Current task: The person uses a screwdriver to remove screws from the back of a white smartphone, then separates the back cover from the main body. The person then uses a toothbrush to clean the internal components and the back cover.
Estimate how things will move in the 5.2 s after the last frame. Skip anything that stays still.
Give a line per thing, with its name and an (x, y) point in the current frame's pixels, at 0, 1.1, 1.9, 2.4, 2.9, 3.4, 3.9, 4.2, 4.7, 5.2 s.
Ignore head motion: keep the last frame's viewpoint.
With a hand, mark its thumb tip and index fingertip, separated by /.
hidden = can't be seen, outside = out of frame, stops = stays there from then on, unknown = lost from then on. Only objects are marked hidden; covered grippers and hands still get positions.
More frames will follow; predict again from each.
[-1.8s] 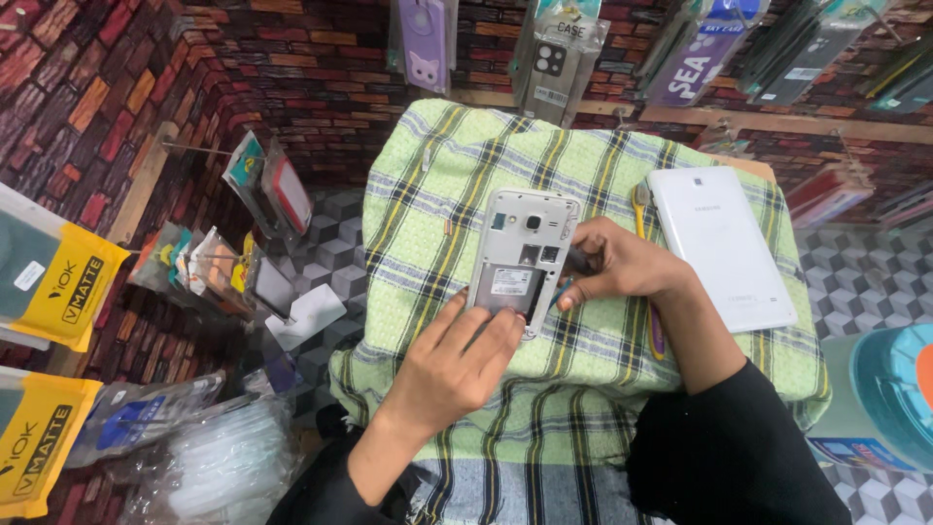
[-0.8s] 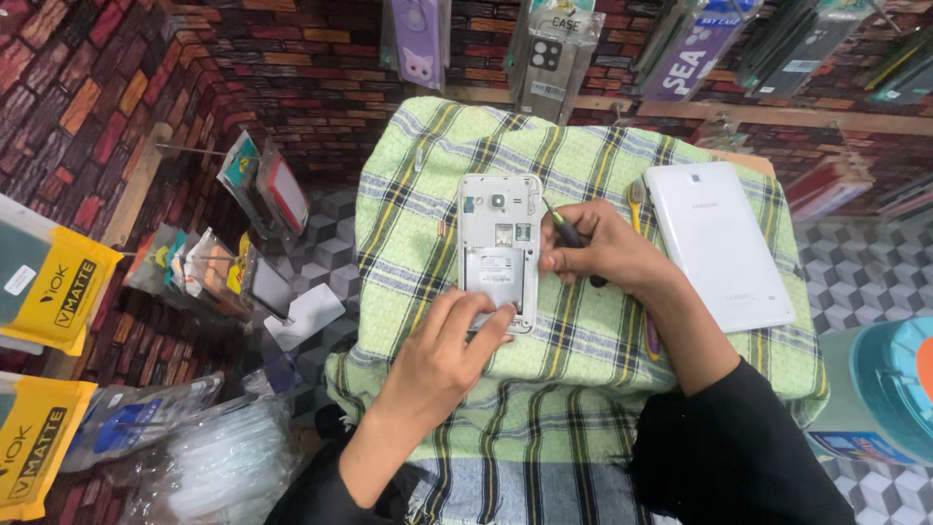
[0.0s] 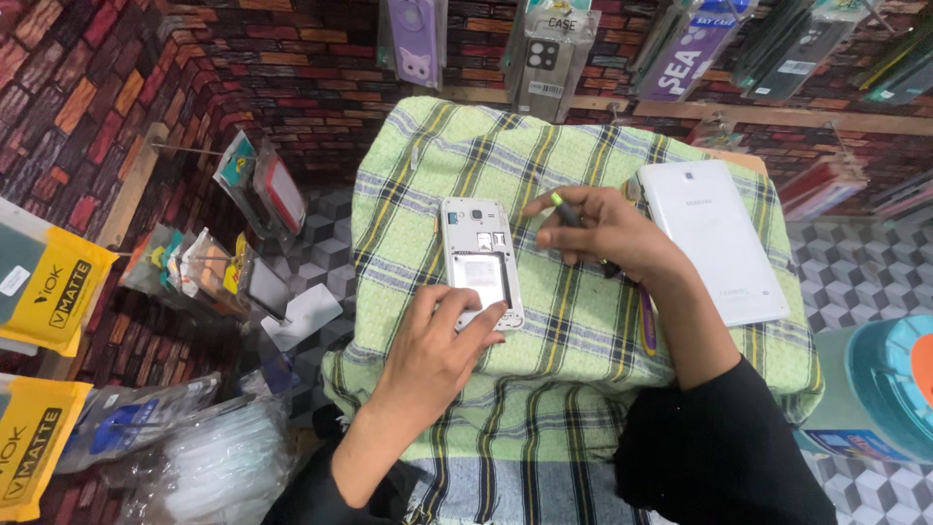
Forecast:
black and green screwdriver: (577, 227) (567, 234) (566, 227) (564, 233) (560, 242) (558, 247) (563, 240) (574, 250) (576, 265) (595, 187)
narrow blue L-shaped circuit board: hidden (530, 278) (524, 278) (542, 284) (533, 288) (540, 285) (552, 282) (545, 311) (538, 309) (535, 236)
left hand: (499, 339)/(500, 308) (495, 333)/(489, 301) (496, 339)/(494, 304) (491, 335)/(491, 294) (489, 331)/(486, 295) (491, 327)/(491, 289) (493, 325)/(486, 290) (490, 325)/(480, 291) (490, 327)/(476, 294) (493, 322)/(484, 290)
right hand: (542, 238)/(527, 215) (538, 266)/(539, 237) (531, 250)/(530, 200) (553, 247)/(533, 206) (530, 260)/(526, 206) (534, 262)/(520, 221) (548, 238)/(532, 205) (562, 302)/(527, 234) (582, 317)/(532, 258) (574, 188)/(570, 171)

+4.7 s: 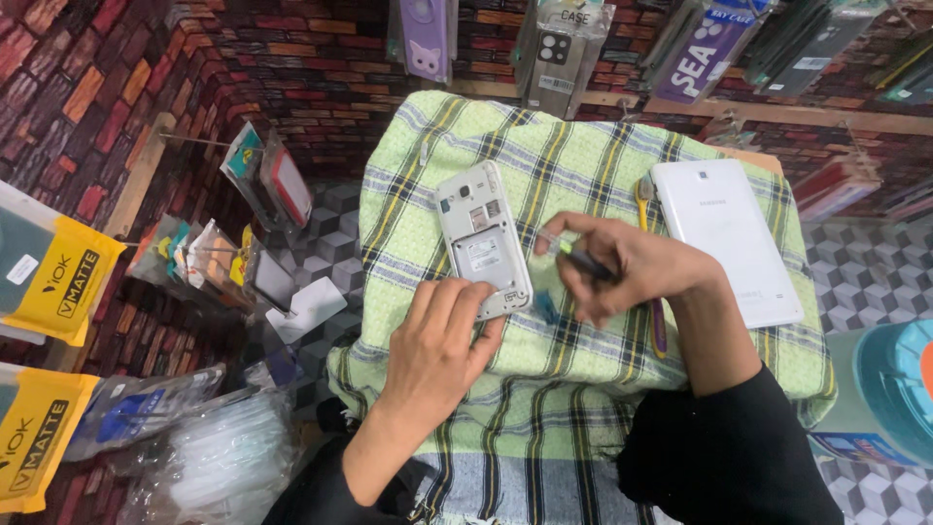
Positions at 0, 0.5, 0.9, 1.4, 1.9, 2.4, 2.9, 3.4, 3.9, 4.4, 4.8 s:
white phone back frame: (484, 241) (488, 244) (498, 247) (508, 241) (503, 246) (501, 235) (509, 234) (511, 226) (510, 221) (513, 250) (552, 227)
smartphone main body: (484, 244) (488, 247) (499, 250) (509, 246) (509, 250) (508, 242) (513, 240) (513, 235) (514, 229) (506, 232) (505, 224)
black and green screwdriver: (586, 262) (606, 184) (642, 220) stops
narrow blue L-shaped circuit board: (545, 306) (550, 237) stops
left hand: (497, 324)/(483, 290) (499, 319)/(490, 287) (510, 331)/(506, 299) (518, 238)/(472, 153) (503, 247)/(493, 172) (504, 231)/(495, 169) (508, 224)/(501, 172) (507, 217)/(495, 168) (517, 213)/(493, 163) (500, 177)/(486, 160) (488, 182)/(484, 152)
right hand: (589, 315)/(539, 254) (584, 185)/(579, 167) (537, 236)/(530, 174) (537, 239)/(532, 161) (513, 257)/(521, 169) (514, 244)/(524, 165) (520, 235)/(531, 165) (522, 229)/(533, 163) (524, 218)/(535, 154) (530, 220)/(538, 169) (565, 201)/(565, 158)

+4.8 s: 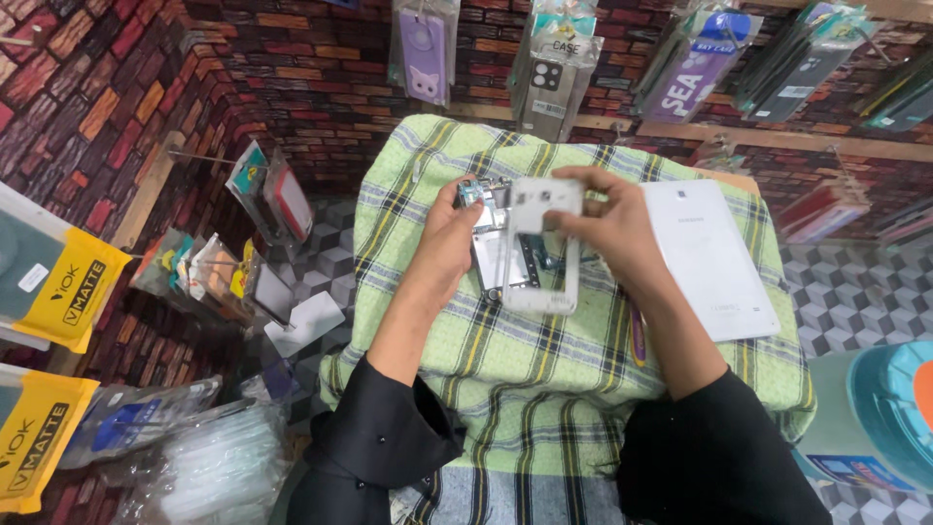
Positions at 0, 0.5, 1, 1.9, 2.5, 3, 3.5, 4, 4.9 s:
white phone back frame: (542, 245) (630, 151) (564, 170) stops
black and green screwdriver: (615, 238) (615, 238) (615, 238) (615, 238) (615, 238) (615, 238) (615, 238) (627, 252) (617, 266)
yellow and purple toothbrush: (634, 292) (634, 292) (634, 292) (634, 292) (634, 292) (634, 292) (637, 297) (689, 320) (629, 361)
blue circuit board with silver shields: (484, 204) (481, 205) (488, 212) (489, 209) (568, 315) stops
left hand: (483, 200)/(480, 172) (504, 217)/(466, 160) (510, 230)/(472, 180) (484, 206)/(464, 166) (551, 346)/(552, 292) (550, 402)/(555, 340) (523, 394)/(532, 333) (495, 394)/(528, 328) (514, 409)/(532, 337)
right hand: (556, 220)/(556, 179) (681, 134)/(698, 132) (601, 169)/(615, 173) (605, 209)/(634, 188) (617, 204)/(641, 192) (612, 398)/(632, 353) (618, 388)/(634, 359) (731, 390)/(720, 331) (676, 410)/(670, 353)

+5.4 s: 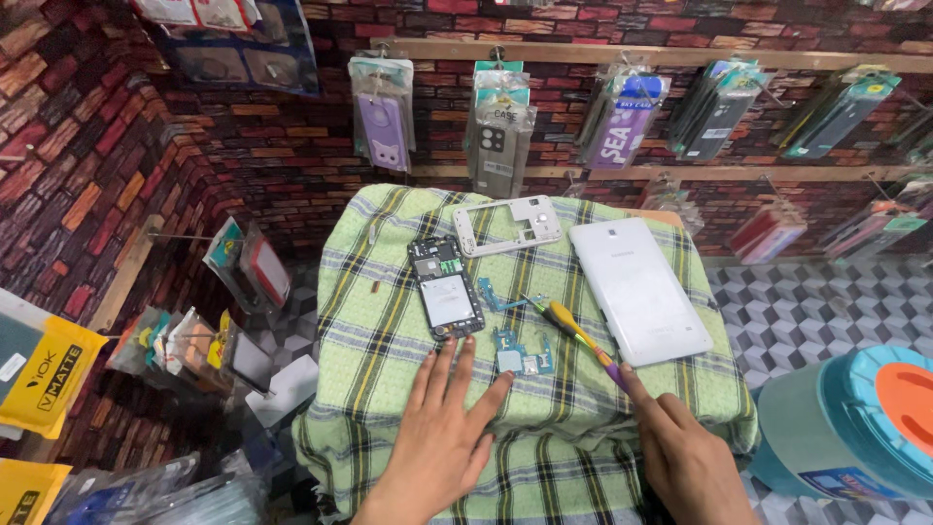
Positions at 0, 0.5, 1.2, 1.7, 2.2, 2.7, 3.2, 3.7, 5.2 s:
yellow and purple toothbrush: (598, 354) (561, 384) (562, 376) (556, 389) (561, 385) (563, 380) (564, 385) (575, 392) (563, 375)
right hand: (643, 428)/(624, 366) (633, 456)/(592, 393) (621, 448)/(585, 388) (631, 445)/(593, 389) (630, 450)/(591, 396) (631, 439)/(591, 391) (628, 444)/(595, 397) (648, 449)/(603, 401) (621, 418)/(593, 389)

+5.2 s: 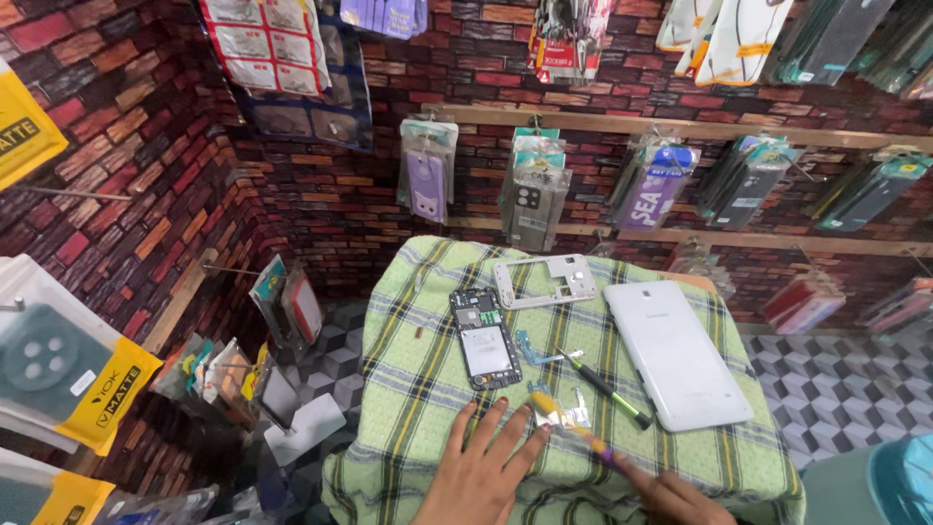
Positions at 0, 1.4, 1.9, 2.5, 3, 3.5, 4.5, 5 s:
yellow and purple toothbrush: (588, 437) (580, 441) (585, 434) (579, 428) (633, 453) (591, 440) (638, 438) (648, 439)
right hand: (649, 490)/(620, 455) (649, 506)/(613, 453) (657, 508)/(618, 449) (641, 504)/(610, 447) outside/(661, 469) (652, 517)/(618, 464) (709, 501)/(682, 459) (710, 510)/(684, 455)

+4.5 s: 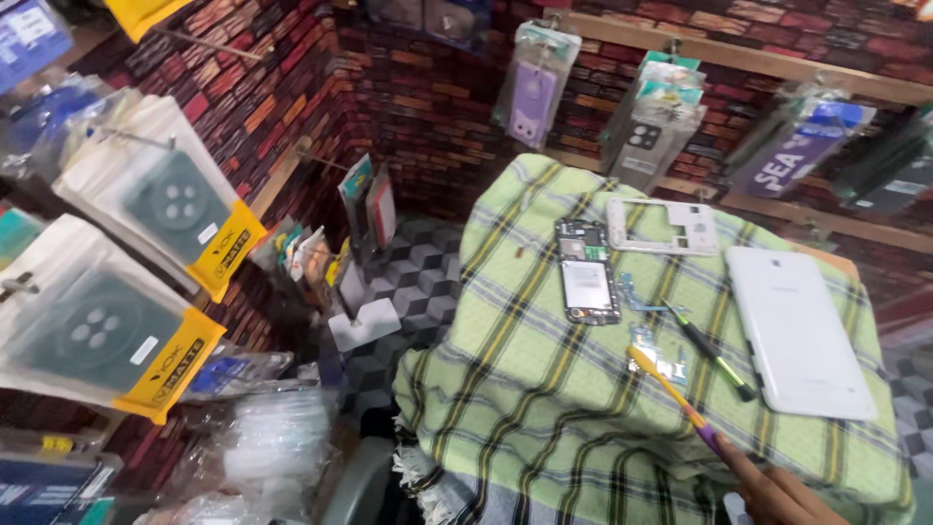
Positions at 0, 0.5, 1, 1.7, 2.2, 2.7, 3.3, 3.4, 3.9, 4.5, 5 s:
yellow and purple toothbrush: (688, 410) (703, 413) (712, 423) (696, 420) (649, 399) (644, 392) (644, 394) (660, 398) (637, 392) (694, 404) (713, 416)
right hand: (749, 485)/(731, 440) (751, 493)/(739, 437) (770, 506)/(754, 454) (761, 507)/(732, 444) (714, 495)/(682, 428) (678, 486)/(665, 425) (678, 472)/(674, 421) (685, 473)/(686, 420) (672, 465)/(668, 419) (737, 482)/(731, 426) (769, 492)/(757, 447)

